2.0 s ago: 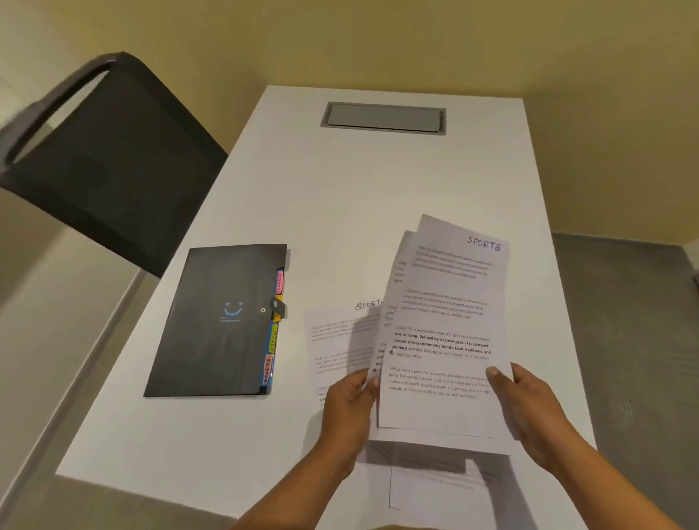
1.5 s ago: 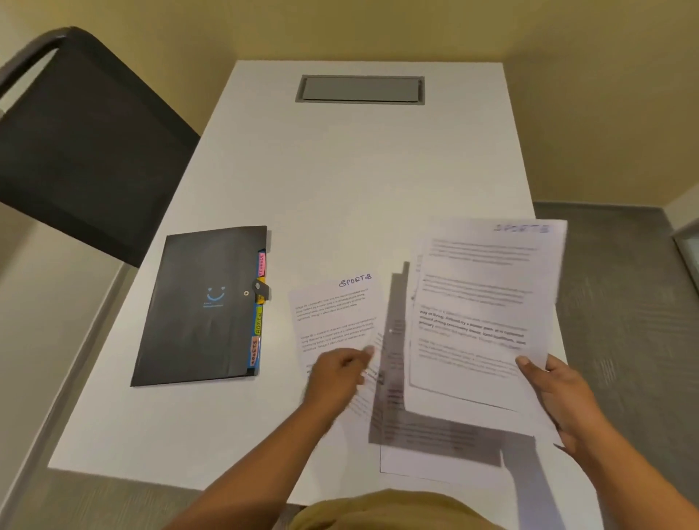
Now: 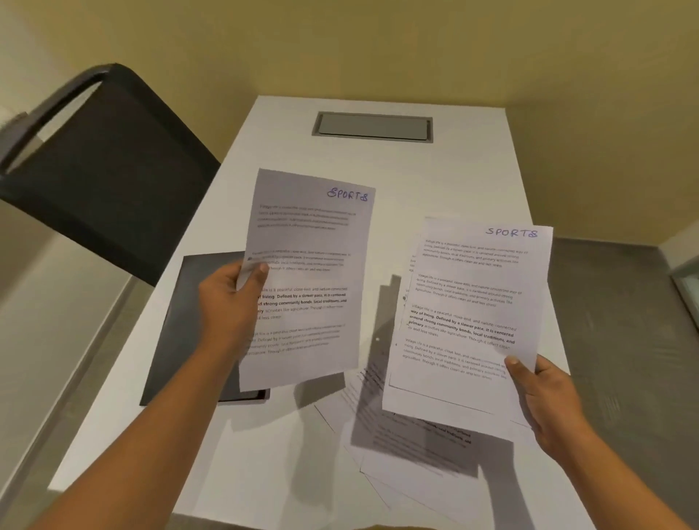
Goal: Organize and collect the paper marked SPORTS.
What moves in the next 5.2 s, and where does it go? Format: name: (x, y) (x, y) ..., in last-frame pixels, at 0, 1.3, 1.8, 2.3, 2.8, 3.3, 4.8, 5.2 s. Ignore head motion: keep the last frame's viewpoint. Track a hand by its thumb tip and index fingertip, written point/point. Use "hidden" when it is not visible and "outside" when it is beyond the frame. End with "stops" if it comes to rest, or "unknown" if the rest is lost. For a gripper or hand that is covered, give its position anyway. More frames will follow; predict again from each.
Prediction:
stack of SPORTS papers: (467, 326) (403, 317) (409, 333) (320, 311) (309, 328) (299, 325) (241, 332) (236, 337)
small pile of SPORTS sheets: (413, 443) (413, 443) (413, 443) (430, 400) (434, 356) (447, 355) (409, 356) (405, 355)
left hand: (263, 265)/(268, 266) (354, 316)/(357, 303) (366, 330)/(366, 317) (295, 318)/(297, 311) (284, 336)/(285, 327) (281, 329)/(279, 324) (227, 340)/(223, 337) (219, 342)/(215, 340)
right hand: (508, 360)/(502, 348) (438, 343)/(433, 333) (444, 336)/(436, 331) (418, 420)/(456, 407) (456, 371)/(500, 371) (485, 382)/(501, 389) (426, 384)/(463, 399) (418, 381)/(442, 391)

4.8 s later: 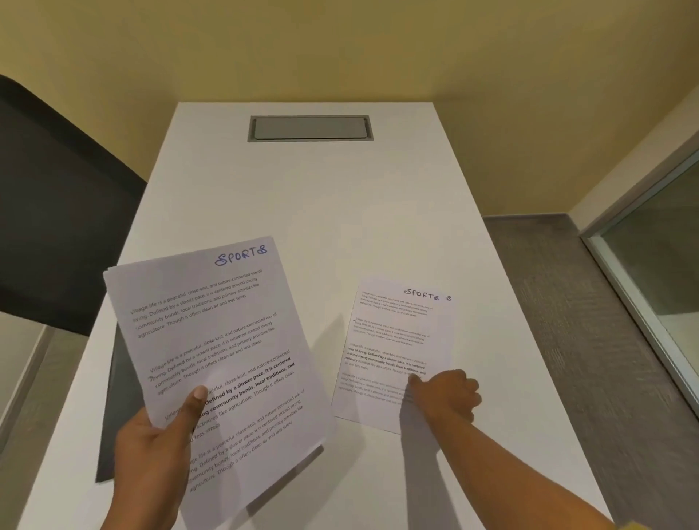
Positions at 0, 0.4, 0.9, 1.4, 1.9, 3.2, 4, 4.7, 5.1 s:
stack of SPORTS papers: (221, 372) (214, 379) (216, 383) (261, 358) (354, 341) (382, 317) (386, 284) (364, 291) (360, 338)
small pile of SPORTS sheets: (395, 355) (392, 355) (400, 341) (393, 316) (387, 313) hidden hidden hidden hidden
left hand: (205, 385)/(200, 383) (195, 389)/(190, 387) (192, 390)/(192, 389) (247, 354)/(249, 338) (293, 345)/(291, 330) (335, 335)/(327, 309) (337, 282)/(345, 269) (329, 294)/(324, 284) (299, 314)/(300, 311)
right hand: (415, 379)/(450, 385) (406, 378)/(430, 383) (432, 349)/(437, 365) (435, 323)/(422, 322) (447, 323)/(431, 327) (415, 315)/(409, 308) (405, 273)/(408, 264) (386, 301)/(383, 285) (397, 331)/(390, 339)

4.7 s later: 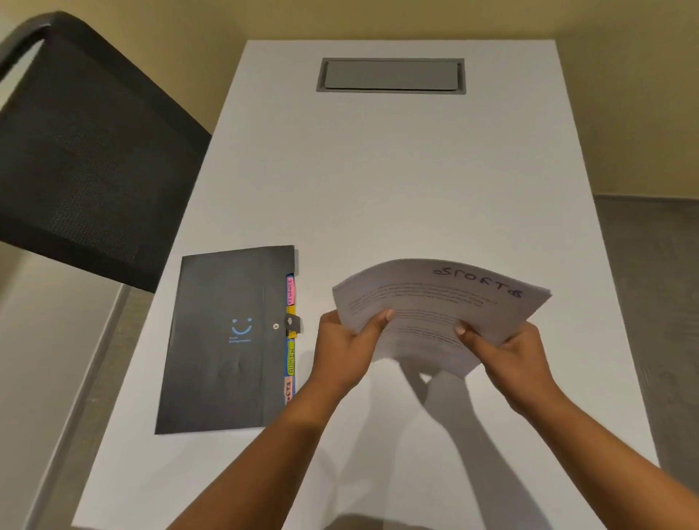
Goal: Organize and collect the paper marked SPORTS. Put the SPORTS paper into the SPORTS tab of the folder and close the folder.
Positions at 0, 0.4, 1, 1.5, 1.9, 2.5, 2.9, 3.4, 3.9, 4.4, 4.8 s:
black expanding folder with smiley: (229, 337) (229, 337) (229, 337) (222, 343) (220, 339) (235, 337) (251, 332) (325, 338) (333, 357) (339, 350) (337, 348)
stack of SPORTS papers: (431, 314) (418, 372) (479, 417) (505, 428) (500, 413) (528, 431) (523, 401) (532, 317) (576, 339) (596, 408) (618, 418)
left hand: (389, 310)/(385, 301) (351, 330)/(352, 327) (292, 364)/(257, 346) (270, 376)/(276, 324) (273, 366)/(255, 345) (288, 378)/(280, 341) (278, 361)/(268, 322) (280, 386)/(283, 332) (347, 412)/(350, 388) (363, 423)/(370, 399) (371, 423)/(371, 399)
right hand: (457, 327)/(457, 310) (466, 371)/(456, 378) (528, 439)/(520, 433) (553, 458)/(546, 458) (548, 440)/(539, 435) (573, 458)/(565, 454) (570, 430)/(559, 423) (590, 350)/(582, 354) (634, 374)/(629, 367) (649, 443)/(640, 452) (673, 455)/(659, 444)

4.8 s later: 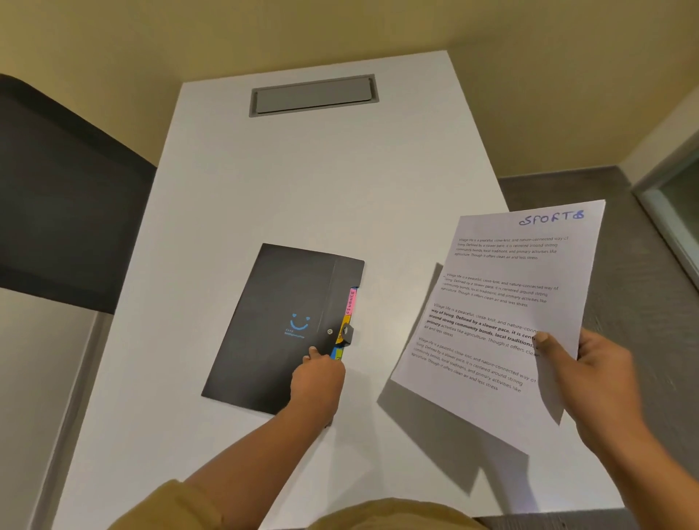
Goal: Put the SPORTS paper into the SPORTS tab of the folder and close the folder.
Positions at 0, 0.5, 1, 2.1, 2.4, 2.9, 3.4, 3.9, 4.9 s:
black expanding folder with smiley: (288, 328) (288, 322) (281, 316) (304, 309) (312, 309) (320, 310) (319, 324) (322, 327) (344, 313)
stack of SPORTS papers: (500, 319) (471, 289) (387, 261) (342, 300) (347, 298) (355, 285) hidden hidden hidden
left hand: (324, 385)/(324, 366) (310, 361)/(301, 343) (300, 343)/(292, 349) (343, 330)/(329, 318) (345, 332)/(340, 330) (353, 340)/(339, 324) (370, 356)/(369, 337) (337, 366)/(324, 322) (348, 370)/(321, 314)
right hand: (539, 335)/(530, 331) (513, 303)/(505, 307) (426, 256)/(417, 257) (350, 323)/(350, 327) (358, 317)/(352, 293) (357, 325)/(350, 300) (413, 327)/(408, 332) (422, 339)/(421, 343) (384, 300)/(401, 298)

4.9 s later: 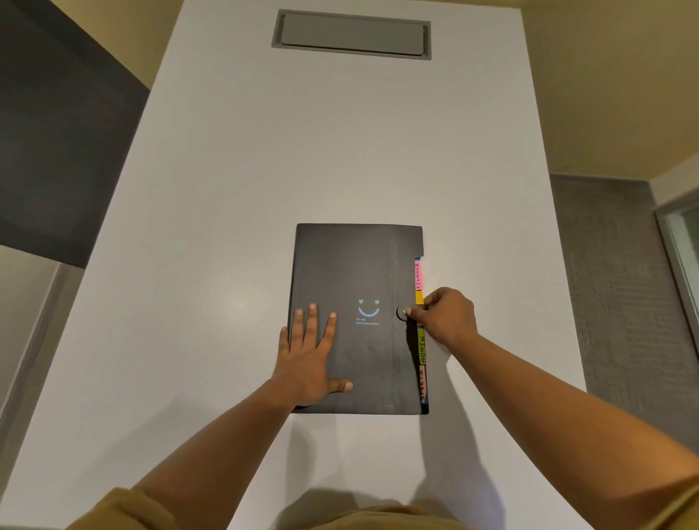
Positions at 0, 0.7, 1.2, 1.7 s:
left hand: (354, 382)/(331, 312) (353, 381)/(332, 312) (354, 382)/(331, 311) (357, 355)/(336, 299)
right hand: (405, 308)/(425, 310) (406, 308)/(427, 299) (406, 309)/(434, 307) (412, 350)/(431, 321)

